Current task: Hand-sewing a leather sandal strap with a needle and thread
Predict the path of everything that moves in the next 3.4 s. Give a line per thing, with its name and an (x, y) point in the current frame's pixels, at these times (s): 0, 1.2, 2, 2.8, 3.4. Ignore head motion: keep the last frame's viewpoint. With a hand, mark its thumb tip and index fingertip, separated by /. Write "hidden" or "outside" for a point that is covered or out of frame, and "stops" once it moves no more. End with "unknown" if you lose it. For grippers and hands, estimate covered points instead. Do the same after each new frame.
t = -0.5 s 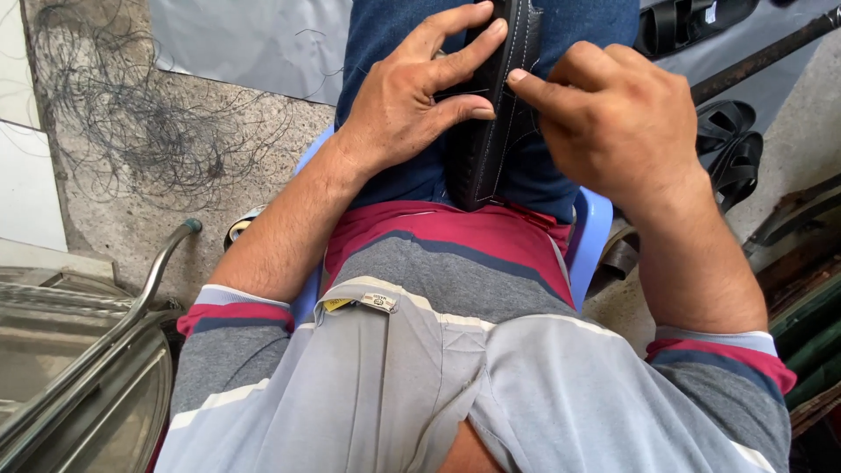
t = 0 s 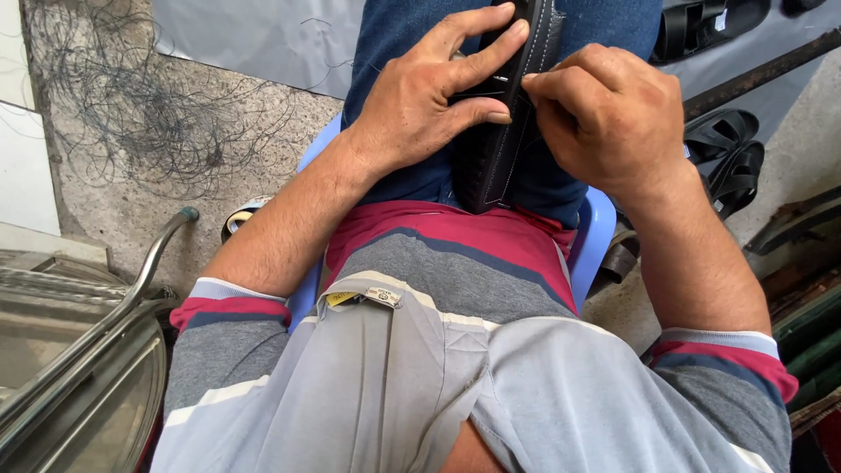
black leather sandal with white stitching: (505, 105) (510, 101) (523, 99) (519, 96) (517, 87)
sewing needle tool: (520, 80) hidden (567, 96) (816, 45) (578, 81)
white sewing thread: hidden hidden (542, 105) (591, 74) hidden
left hand: (511, 115)/(523, 36) (480, 92)/(544, 35) (533, 89)/(541, 82) (488, 119)/(506, 64) (451, 203)/(495, 201)
right hand: (536, 77)/(537, 84) (572, 105)/(532, 71) (555, 103)/(557, 98) outside (549, 70)/(552, 64)

